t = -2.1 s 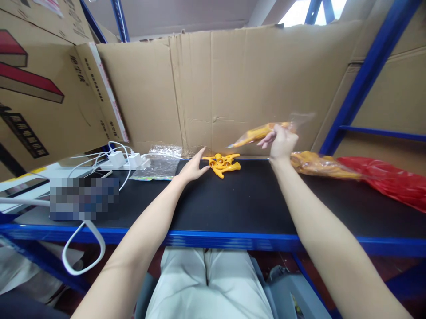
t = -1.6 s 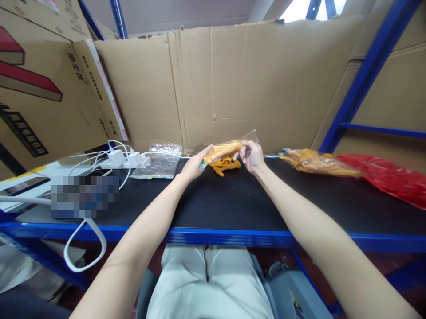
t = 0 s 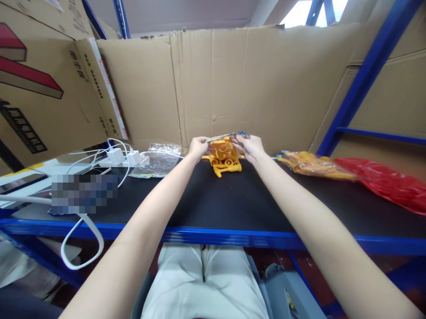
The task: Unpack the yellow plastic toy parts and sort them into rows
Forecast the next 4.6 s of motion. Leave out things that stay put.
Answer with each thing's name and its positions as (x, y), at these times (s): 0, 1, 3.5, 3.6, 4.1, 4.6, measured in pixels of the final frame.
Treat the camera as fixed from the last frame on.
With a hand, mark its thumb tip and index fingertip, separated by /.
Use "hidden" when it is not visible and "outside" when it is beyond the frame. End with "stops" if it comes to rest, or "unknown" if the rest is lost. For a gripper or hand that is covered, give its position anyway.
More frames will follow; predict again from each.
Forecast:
clear plastic bag with colorful header: (224, 146) (217, 133) (158, 157) stops
clear plastic bag with colorful header: (315, 164) (315, 164) (318, 165) (318, 165) (305, 142) (222, 144)
left hand: (210, 144)/(214, 142) (201, 135)/(203, 133) (182, 162)/(182, 154) (186, 162)/(186, 154) (199, 159)/(201, 151) (216, 145)/(204, 129)

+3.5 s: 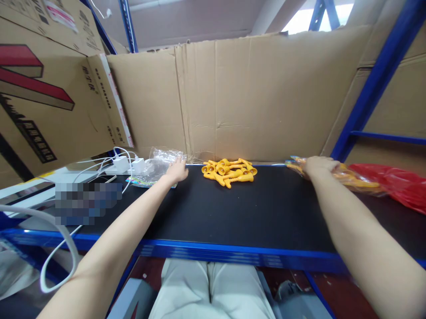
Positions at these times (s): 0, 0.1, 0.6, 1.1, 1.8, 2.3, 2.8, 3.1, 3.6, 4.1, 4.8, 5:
clear plastic bag with colorful header: (333, 173) (333, 172) (317, 147) (228, 152) (226, 162) (228, 163) (227, 159) (227, 159) (226, 159) (224, 156) (221, 140) (221, 152)
left hand: (187, 169)/(186, 161) (190, 169)/(190, 161) (203, 166)/(205, 157) (221, 152)/(208, 135) (209, 159)/(207, 158) (212, 156)/(212, 156) (215, 151)/(211, 150) (215, 156)/(212, 158) (212, 152)/(211, 157) (211, 154)/(212, 156) (197, 137)/(207, 141) (201, 138)/(208, 142)
right hand: (300, 160)/(302, 162) (305, 161)/(305, 162) (303, 149)/(311, 144) (240, 148)/(234, 142) (230, 170)/(226, 161) (239, 150)/(239, 152) (241, 145)/(240, 147) (240, 148)/(240, 149) (237, 148)/(239, 152) (233, 151)/(237, 155) (251, 139)/(236, 141) (241, 146)/(234, 153)

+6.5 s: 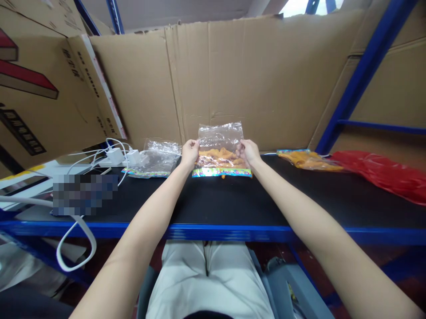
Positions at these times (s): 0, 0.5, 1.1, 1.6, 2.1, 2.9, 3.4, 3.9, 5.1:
clear plastic bag with colorful header: (221, 151) (216, 151) (217, 150) (216, 154) (233, 138) (225, 125) (161, 146) (158, 156) (157, 158)
left hand: (198, 141)/(198, 145) (194, 141)/(194, 147) (194, 141)/(193, 145) (190, 137)/(191, 148) (229, 165)/(229, 144) (210, 152)/(223, 142) (155, 165)/(166, 157) (165, 166)/(162, 174) (186, 153)/(180, 153)
right hand: (239, 139)/(243, 142) (227, 143)/(235, 146) (236, 140)/(240, 144) (234, 137)/(238, 144) (256, 126)/(256, 135) (258, 123)/(256, 130) (229, 150)/(230, 148) (224, 169)/(222, 158) unknown

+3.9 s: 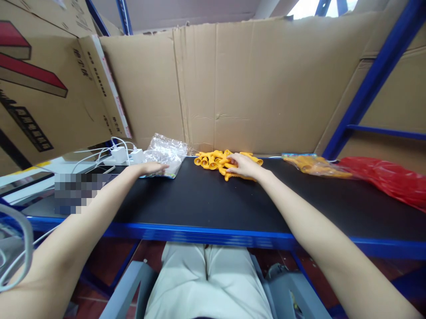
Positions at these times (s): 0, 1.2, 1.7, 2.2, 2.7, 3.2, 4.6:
clear plastic bag with colorful header: (315, 165) (315, 165) (305, 157) (293, 146) (239, 146) (231, 150) (224, 152)
pile of yellow plastic toy parts: (226, 163) (229, 163) (232, 164) (230, 164) (234, 169) stops
left hand: (168, 166)/(165, 174) (189, 154)/(183, 153) (209, 155)/(210, 152) (212, 161)/(216, 155) (213, 160)/(219, 141) (208, 160)/(213, 143) (212, 152)/(209, 155)

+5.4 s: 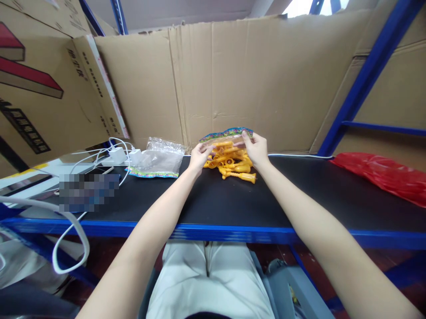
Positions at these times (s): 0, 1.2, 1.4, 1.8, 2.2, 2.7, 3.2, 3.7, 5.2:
clear plastic bag with colorful header: (225, 144) (236, 108) (224, 113) (217, 143) (216, 141) (225, 145) (224, 150) (222, 145) (222, 160)
left hand: (214, 145)/(211, 141) (210, 133)/(205, 131) (199, 131)/(208, 133) (203, 136)/(205, 139) (200, 134)/(207, 142) (211, 140)/(210, 150) (206, 148)/(208, 154) (196, 139)/(199, 142) (201, 139)/(197, 150)
right hand: (244, 131)/(235, 131) (258, 123)/(249, 105) (252, 130)/(239, 116) (249, 130)/(236, 143) (245, 129)/(243, 138) (235, 136)/(237, 143) (233, 142)/(238, 143) (237, 136)/(241, 137) (241, 133)/(235, 144)

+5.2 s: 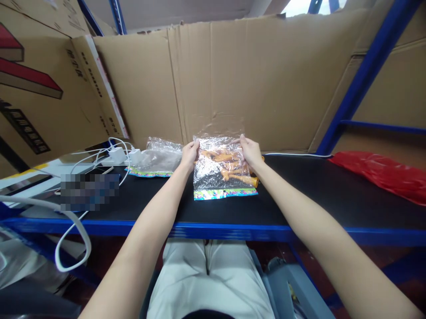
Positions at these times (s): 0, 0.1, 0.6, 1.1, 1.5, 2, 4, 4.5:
clear plastic bag with colorful header: (222, 159) (223, 160) (217, 166) (216, 161) (214, 159) (231, 136) (159, 157) (159, 157)
left hand: (201, 139)/(196, 149) (199, 141)/(195, 149) (189, 141)/(191, 146) (186, 141)/(189, 145) (182, 142)/(186, 146) (221, 154)/(215, 136) (173, 169)/(176, 160) (218, 147)/(216, 150)
right hand: (240, 133)/(234, 144) (239, 134)/(233, 144) (228, 144)/(232, 154) (231, 144)/(232, 149) (231, 147)/(233, 151) (251, 130)/(248, 139) (227, 162)/(228, 161) (226, 158)/(225, 157)

